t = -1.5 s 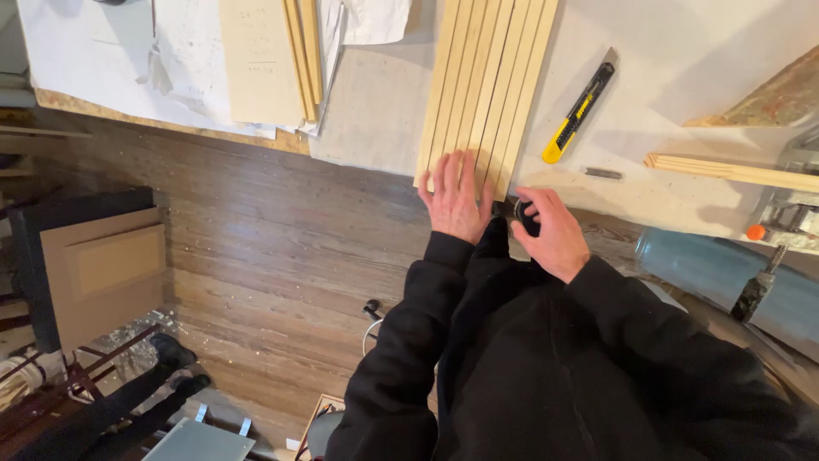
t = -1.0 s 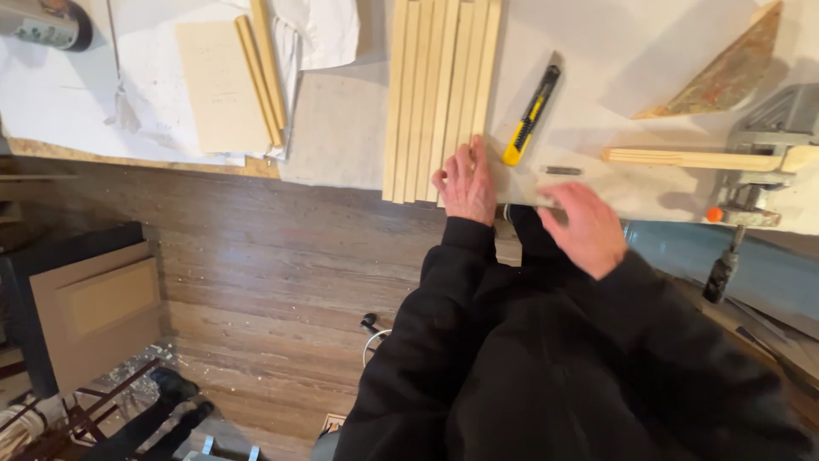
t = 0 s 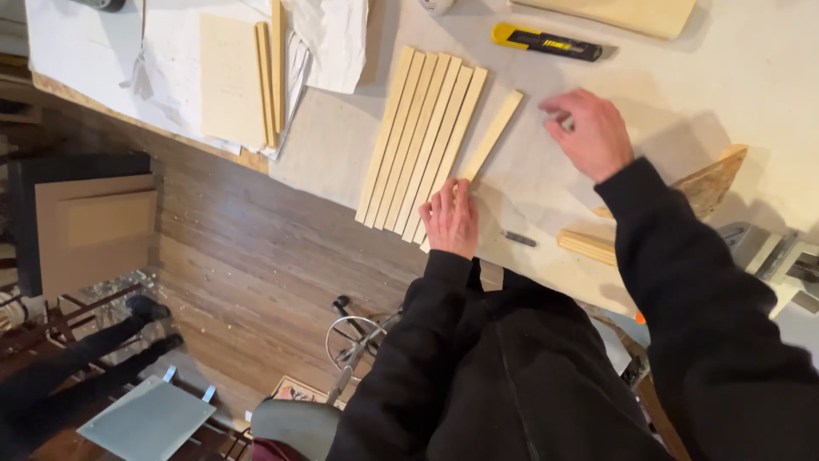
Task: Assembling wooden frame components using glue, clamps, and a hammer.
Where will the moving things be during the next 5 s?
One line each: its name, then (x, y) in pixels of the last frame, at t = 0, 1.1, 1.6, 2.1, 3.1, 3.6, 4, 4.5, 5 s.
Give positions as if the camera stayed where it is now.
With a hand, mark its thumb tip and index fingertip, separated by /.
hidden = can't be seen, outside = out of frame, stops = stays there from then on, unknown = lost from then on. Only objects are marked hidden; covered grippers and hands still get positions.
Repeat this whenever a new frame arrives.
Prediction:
L-shaped wooden frame piece: (482, 154) (310, 347) (281, 393) (255, 397) (236, 392) (231, 391) (234, 389) (244, 376) (237, 371)
wooden sanding block: (614, 13) (590, 20) (461, 312) (489, 321) (557, 268) (603, 248) (461, 337) (439, 312) (452, 302)
left hand: (468, 200)/(464, 179) (367, 282)/(349, 262) (372, 330)/(352, 295) (360, 351)/(332, 316) (346, 368)/(322, 329) (342, 365)/(317, 327) (340, 368)/(318, 324) (350, 358)/(330, 318) (352, 349)/(323, 316)
right hand: (545, 126)/(541, 111) (592, 59)/(599, 11) (457, 350)/(406, 359) (495, 361)/(501, 343) (572, 296)/(550, 266) (595, 290)/(570, 258) (480, 356)/(424, 357) (478, 358)/(452, 310) (475, 314)/(460, 248)

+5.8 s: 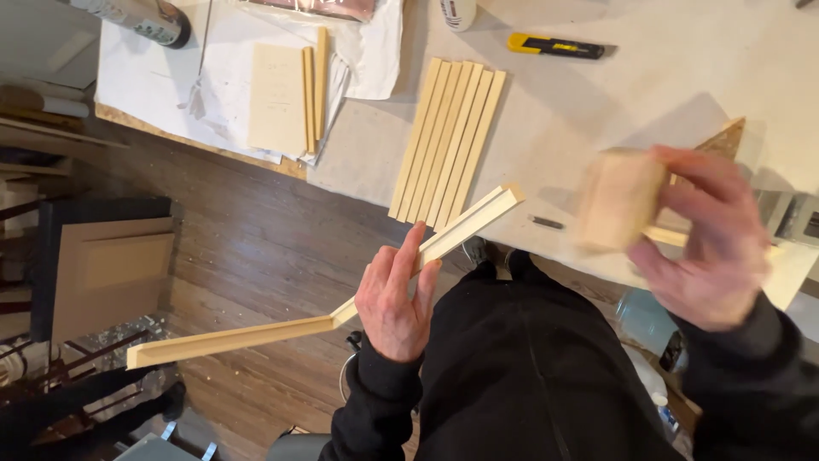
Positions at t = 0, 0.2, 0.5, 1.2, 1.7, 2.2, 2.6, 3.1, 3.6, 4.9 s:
L-shaped wooden frame piece: (339, 318) (345, 322) (353, 321) (364, 306) (393, 307) (387, 312) (352, 328) (312, 329) (302, 325) (324, 310)
wooden sanding block: (623, 201) (566, 187) (506, 274) (680, 37) (664, 7) (636, 34) stops
white glue bottle with brown nozzle: (458, 14) (458, 14) (458, 14) (458, 14) (458, 14) (458, 14) (458, 14) (458, 14) (458, 14) outside
left hand: (436, 260)/(417, 224) (435, 263)/(421, 223) (444, 280)/(418, 224) (439, 259)/(434, 219) (464, 261)/(459, 218) (459, 262)/(466, 221) (429, 285)/(433, 244) (401, 291)/(389, 260) (391, 285)/(378, 252) (405, 257)/(390, 227)
right hand: (618, 231)/(675, 189) (564, 202)/(572, 185) (516, 293)/(493, 285) (670, 64)/(677, 32) (645, 36)/(644, 12) (529, 204)/(533, 176) (578, 189)/(522, 198) (482, 256)/(486, 231) (487, 234)/(483, 227) outside

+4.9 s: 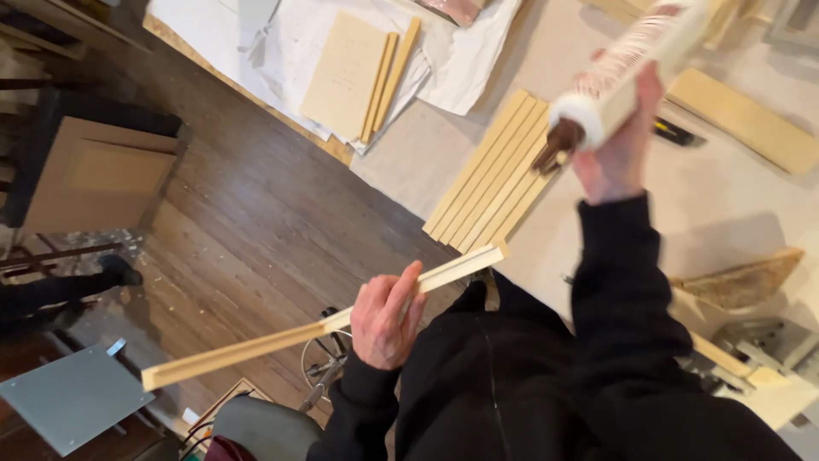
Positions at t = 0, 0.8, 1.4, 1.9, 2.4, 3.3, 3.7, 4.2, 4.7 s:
L-shaped wooden frame piece: (329, 325) (338, 307) (333, 306) (332, 302) (332, 300) (335, 304) (431, 286) (451, 287) (452, 287)
white glue bottle with brown nozzle: (623, 74) (751, 275) (728, 274) (726, 271) (725, 269) (676, 261) (528, 241) (512, 236) (509, 239)
left hand: (420, 291)/(415, 260) (450, 301)/(453, 273) (446, 301)/(450, 274) (448, 300)/(450, 272) (448, 300)/(451, 271) (454, 295)/(460, 268) (541, 299)/(551, 278) (552, 300)/(562, 279) (550, 301)/(560, 282)
right hand: (657, 70)/(615, 51) (790, 326)/outside (775, 317)/(783, 243) (771, 310)/(784, 245) (768, 298)/(778, 242) (705, 283)/(717, 216) (572, 253)/(563, 194) (539, 271)/(543, 223) (539, 270)/(535, 217)

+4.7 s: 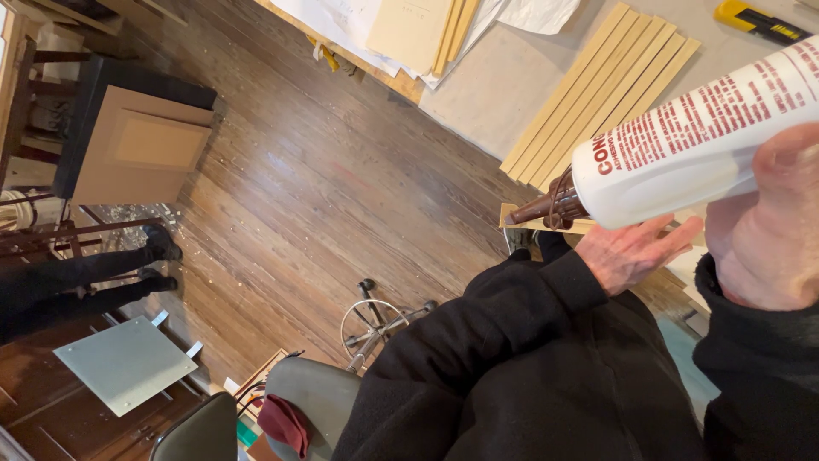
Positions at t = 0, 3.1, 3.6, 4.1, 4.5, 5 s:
L-shaped wooden frame piece: (563, 227) (762, 118) stops
L-shaped wooden frame piece: (650, 91) (684, 110) (579, 157) (463, 233) (471, 247) (453, 241)
white glue bottle with brown nozzle: (691, 143) hidden hidden outside outside outside
left hand: (678, 242)/(698, 217) (646, 159)/(644, 131) (551, 181)/(561, 162) (563, 205)/(544, 193) (605, 257)/(566, 229) (596, 262)/(557, 228)

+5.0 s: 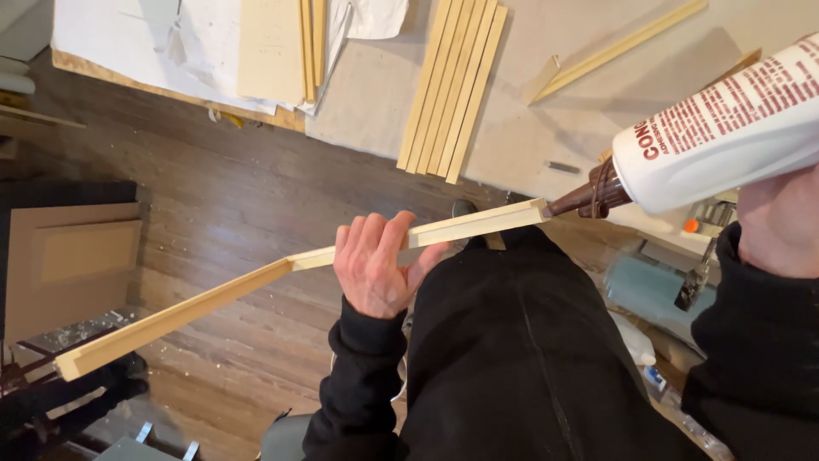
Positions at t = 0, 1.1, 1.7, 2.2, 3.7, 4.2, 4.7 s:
L-shaped wooden frame piece: (297, 262) (403, 227) (421, 222) (422, 223) (319, 260) (312, 256) (309, 236)
white glue bottle with brown nozzle: (717, 134) (617, 126) (523, 137) (543, 136) hidden outside outside
left hand: (449, 239)/(409, 220) (522, 196)/(514, 170) (562, 193)/(551, 163) (564, 194)/(555, 150) (422, 194)/(410, 182) (412, 185)/(392, 165) (428, 202)/(413, 175)
right hand: outside/(775, 102) (664, 106)/(617, 87) (605, 125)/(564, 111) (600, 116)/(572, 98) unknown

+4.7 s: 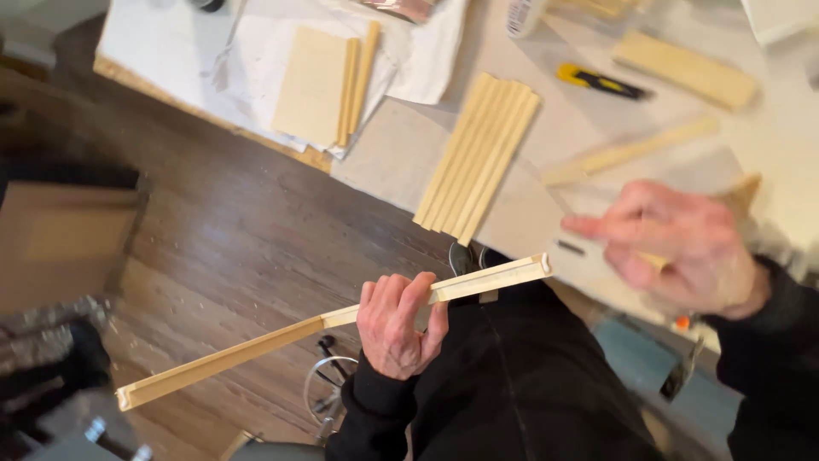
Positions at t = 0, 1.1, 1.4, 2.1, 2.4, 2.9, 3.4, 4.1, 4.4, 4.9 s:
L-shaped wooden frame piece: (328, 320) (527, 390) (543, 407) (551, 423) (557, 423) (561, 431) (565, 443) outside (621, 408) (627, 456)
left hand: (441, 299)/(431, 274) (640, 397)/(643, 371) (656, 412)/(659, 386) (661, 424)/(667, 400) (663, 427)/(673, 403) (664, 433)/(675, 410) (664, 432)/(673, 412) outside outside (681, 437)/(790, 445)
right hand: (605, 256)/(585, 241) outside outside outside outside outside outside (792, 405)/(808, 293) (809, 416)/outside outside

